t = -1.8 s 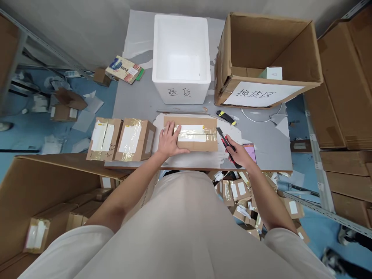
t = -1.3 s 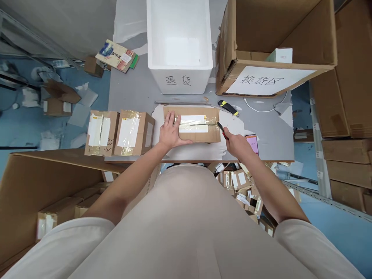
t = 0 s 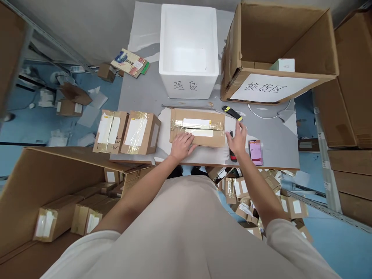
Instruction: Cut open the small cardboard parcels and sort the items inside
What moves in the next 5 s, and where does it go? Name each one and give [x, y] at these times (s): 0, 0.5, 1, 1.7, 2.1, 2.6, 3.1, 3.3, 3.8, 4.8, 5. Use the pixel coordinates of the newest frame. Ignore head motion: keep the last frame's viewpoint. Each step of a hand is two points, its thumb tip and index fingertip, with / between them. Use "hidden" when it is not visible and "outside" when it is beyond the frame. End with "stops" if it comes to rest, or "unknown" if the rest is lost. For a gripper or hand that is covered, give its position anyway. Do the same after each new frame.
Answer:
long cardboard parcel: [198, 128] [199, 123] [201, 131] [196, 136] [193, 132] [196, 131] [197, 138] [198, 136] [195, 133] [185, 131] [185, 131]
left hand: [196, 146]/[195, 137] [196, 147]/[195, 136] [185, 147]/[181, 117] [172, 143]/[176, 118] [191, 134]/[189, 134] [190, 141]/[185, 130] [179, 150]/[171, 116] [181, 150]/[169, 116] [181, 148]/[168, 117] [183, 149]/[174, 119] [183, 149]/[174, 120]
right hand: [224, 136]/[231, 124] [211, 102]/[214, 99] [212, 134]/[208, 123] [217, 159]/[211, 152] [210, 138]/[205, 137] [212, 131]/[212, 127] [224, 152]/[229, 121] [222, 152]/[229, 121] [222, 137]/[224, 126] unknown

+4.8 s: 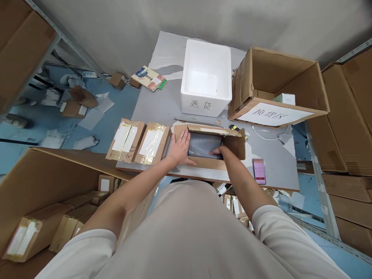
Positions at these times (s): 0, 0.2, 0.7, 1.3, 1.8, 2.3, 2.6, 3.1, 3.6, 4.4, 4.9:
long cardboard parcel: [206, 146] [206, 147] [207, 146] [200, 134] [210, 165] stops
blue book with banana cover: [206, 146] [205, 145] [206, 144] [243, 136] [242, 151] [210, 143] [252, 149] [253, 152] [240, 156] [226, 149] [214, 150]
white foam wrapping sheet: [206, 146] [205, 145] [206, 144] [242, 136] [239, 146] [180, 131] [142, 119] [168, 131] [168, 140] stops
left hand: [196, 162]/[190, 134] [196, 162]/[191, 134] [197, 161]/[191, 133] [201, 146]/[194, 120] [216, 159]/[222, 141] [186, 142]/[182, 132] [117, 133]/[110, 118] [177, 138]/[164, 118] [212, 154]/[210, 152] [195, 156]/[199, 148] unknown

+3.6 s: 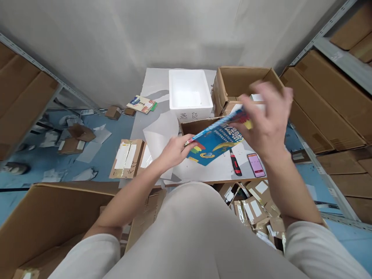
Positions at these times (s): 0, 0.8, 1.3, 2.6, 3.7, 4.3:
blue book with banana cover: [216, 138] [212, 143] [202, 144] [198, 141] [204, 111] [196, 103]
left hand: [199, 145]/[198, 146] [188, 154]/[192, 149] unknown
right hand: [228, 133]/[235, 116] [233, 142]/[225, 137] [226, 127]/[225, 126] [225, 125]/[221, 120] [226, 92]/[223, 95] [239, 111]/[238, 109]

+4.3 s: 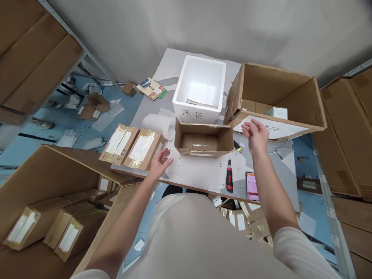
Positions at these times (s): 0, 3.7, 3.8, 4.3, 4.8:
long cardboard parcel: [204, 140] outside outside hidden hidden
white foam wrapping sheet: [159, 124] outside outside hidden hidden
left hand: [173, 159]/[168, 149] outside outside [238, 212]/[237, 203] [122, 167]/[138, 165]
right hand: [249, 126]/[250, 122] outside outside [249, 241]/[248, 233] [164, 140]/[167, 135]

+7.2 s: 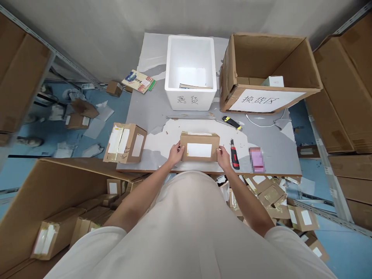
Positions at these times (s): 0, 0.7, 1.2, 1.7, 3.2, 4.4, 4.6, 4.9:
red and black utility knife: [234, 155] [234, 155] [234, 155] [234, 155] [234, 155] [235, 150] [215, 135] [190, 139]
small taped cardboard parcel: [199, 146] [199, 148] [199, 151] [200, 148] [198, 147] [199, 139] stops
left hand: [183, 147]/[183, 142] [180, 162]/[178, 152] [183, 153]/[182, 148] [178, 153]/[180, 147] [181, 160]/[179, 150] [190, 152]/[194, 149] stops
right hand: [217, 149]/[216, 147] [214, 163]/[215, 155] [218, 154]/[217, 152] [219, 156]/[216, 149] [214, 164]/[216, 151] [234, 154]/[237, 146] [219, 144]/[215, 132] [201, 142]/[189, 138]

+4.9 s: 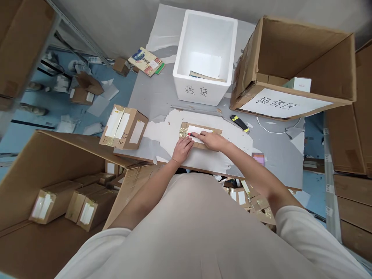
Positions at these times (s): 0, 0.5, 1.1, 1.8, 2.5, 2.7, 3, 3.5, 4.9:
red and black utility knife: [192, 135] [191, 136] [196, 136] [192, 133] [207, 142] [227, 148] [235, 152] [229, 152] [223, 159]
left hand: [192, 147]/[195, 143] [192, 146]/[195, 143] [192, 146]/[194, 142] [191, 146]/[194, 142] [193, 148]/[196, 145] [193, 147]/[197, 144] [193, 147]/[197, 144] [202, 151]/[203, 131] [203, 151]/[203, 126]
right hand: [203, 140]/[192, 134] [202, 140]/[191, 134] [204, 140]/[192, 132] [203, 137]/[191, 131] [220, 146]/[208, 140] [240, 153]/[224, 144] [249, 161]/[231, 148] [231, 161]/[234, 149] [226, 171]/[229, 158]

